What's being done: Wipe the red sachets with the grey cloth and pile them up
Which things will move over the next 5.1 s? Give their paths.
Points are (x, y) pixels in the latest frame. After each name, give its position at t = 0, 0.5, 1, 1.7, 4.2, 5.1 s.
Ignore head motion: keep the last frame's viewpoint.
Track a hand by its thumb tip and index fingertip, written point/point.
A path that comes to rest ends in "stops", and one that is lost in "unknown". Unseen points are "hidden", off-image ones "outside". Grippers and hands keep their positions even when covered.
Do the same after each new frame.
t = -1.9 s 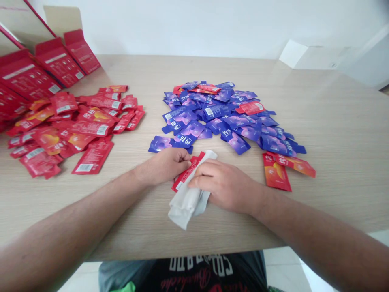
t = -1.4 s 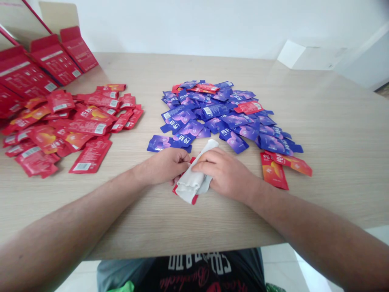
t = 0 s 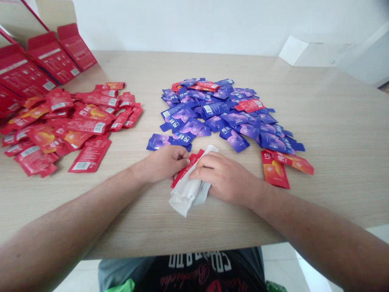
light grey folded cloth: (191, 187) (200, 165) (198, 170) (198, 171) (197, 203) (214, 147)
red sachet: (185, 171) (178, 170) (56, 106) outside hidden hidden
red sachet: (294, 162) (294, 162) (294, 162) (294, 162) outside (198, 218)
left hand: (190, 163)/(188, 167) (177, 157)/(173, 161) (38, 100)/(37, 107) outside (345, 136)/(339, 137) (176, 204)/(191, 206)
right hand: (198, 186)/(191, 183) (210, 161)/(196, 154) (208, 165)/(195, 159) (210, 166)/(193, 159) (205, 179)/(195, 173) (223, 148)/(215, 143)

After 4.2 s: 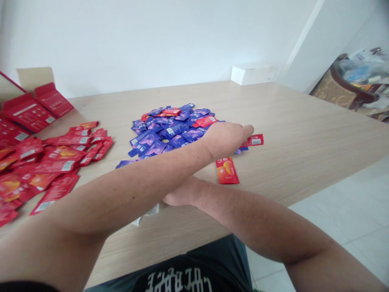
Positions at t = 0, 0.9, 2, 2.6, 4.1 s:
light grey folded cloth: (148, 215) (152, 163) (150, 188) (134, 212) (143, 200)
red sachet: (252, 140) (106, 220) (126, 200) (114, 197) (116, 198)
left hand: (240, 137)/(242, 138) (121, 218)/(133, 216) (146, 184)/(146, 191) stops
right hand: (157, 192)/(147, 188) (160, 163)/(151, 161) (158, 185)/(148, 185) (143, 201)/(135, 202) (155, 192)/(141, 195)

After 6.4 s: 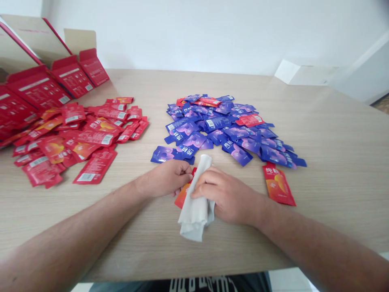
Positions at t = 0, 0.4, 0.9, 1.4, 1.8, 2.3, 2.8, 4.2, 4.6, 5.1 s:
light grey folded cloth: (197, 204) (190, 210) (196, 190) (185, 211) (187, 216) (199, 200) (200, 185) (193, 221) (215, 165) (218, 162)
red sachet: (185, 193) (181, 195) (193, 171) (193, 170) (183, 190) (186, 189) (186, 195) (188, 186) (180, 185) (186, 202)
left hand: (194, 178)/(190, 183) (195, 177)/(191, 185) (196, 176)/(191, 183) (195, 177)/(192, 183) (195, 177)/(191, 183) (195, 178)/(191, 181) (195, 178)/(191, 182) (195, 175)/(190, 180) (183, 172)/(178, 176) (188, 187)/(181, 191)
right hand: (208, 196)/(194, 195) (201, 200)/(189, 198) (204, 191)/(190, 189) (194, 206)/(183, 203) (195, 215)/(183, 215) (208, 195)/(195, 194) (210, 185)/(196, 182) (200, 211)/(188, 213) (226, 161)/(214, 152) (225, 158)/(216, 150)

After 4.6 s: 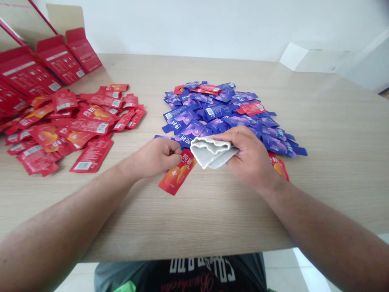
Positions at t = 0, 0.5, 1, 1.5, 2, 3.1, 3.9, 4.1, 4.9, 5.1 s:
light grey folded cloth: (213, 152) (217, 148) (218, 147) (216, 149) (212, 154) (186, 194) (191, 189) (193, 189) (192, 202) (196, 187)
red sachet: (177, 173) (183, 189) (188, 182) (192, 182) (187, 186) (181, 178) (182, 177) (182, 178) (185, 177) (185, 174)
left hand: (181, 160)/(175, 164) (185, 175)/(178, 178) (192, 167)/(182, 173) (197, 190)/(188, 163) (190, 172)/(188, 174) (192, 167)/(189, 174) (193, 167)/(189, 173) (191, 167)/(188, 172) (190, 163)/(184, 169) (191, 163)/(185, 169)
right hand: (225, 148)/(212, 138) (225, 145)/(215, 136) (227, 144)/(217, 135) (224, 144)/(215, 137) (223, 149)/(211, 140) (194, 191)/(184, 190) (198, 187)/(187, 185) (203, 185)/(191, 186) (202, 195)/(194, 196) (205, 185)/(195, 183)

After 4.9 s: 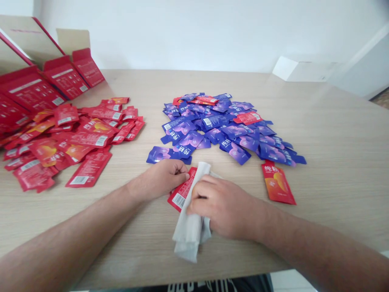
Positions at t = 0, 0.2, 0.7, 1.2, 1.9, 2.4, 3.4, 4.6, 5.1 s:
light grey folded cloth: (191, 218) (195, 202) (192, 202) (187, 205) (190, 196) (192, 192) (194, 190) (179, 216) (186, 196)
red sachet: (183, 191) (183, 187) (181, 188) (178, 190) (178, 193) (176, 195) (179, 192) (185, 181) (194, 168)
right hand: (201, 211)/(192, 212) (204, 199)/(194, 197) (202, 198)/(192, 197) (199, 198)/(187, 195) (201, 192)/(189, 189) (202, 189)/(189, 185) (208, 188)/(193, 184) (186, 211)/(177, 207) (193, 197)/(181, 192)

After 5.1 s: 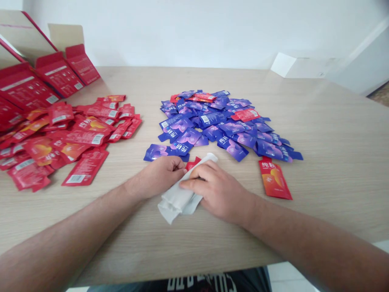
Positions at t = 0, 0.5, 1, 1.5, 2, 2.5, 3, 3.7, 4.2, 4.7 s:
light grey folded cloth: (184, 193) (187, 209) (190, 192) (197, 178) (183, 196) (187, 208) (192, 187) (178, 214) (192, 211) (197, 190)
red sachet: (191, 165) (183, 182) (179, 185) (183, 192) (191, 165) (182, 182) (174, 195) (181, 180) stops
right hand: (190, 194)/(178, 189) (197, 202)/(190, 199) (204, 188)/(190, 187) (210, 176)/(195, 173) (192, 195)/(180, 190) (198, 199)/(186, 199) (205, 181)/(191, 179) (184, 211)/(176, 209) (200, 206)/(190, 208) (208, 188)/(195, 188)

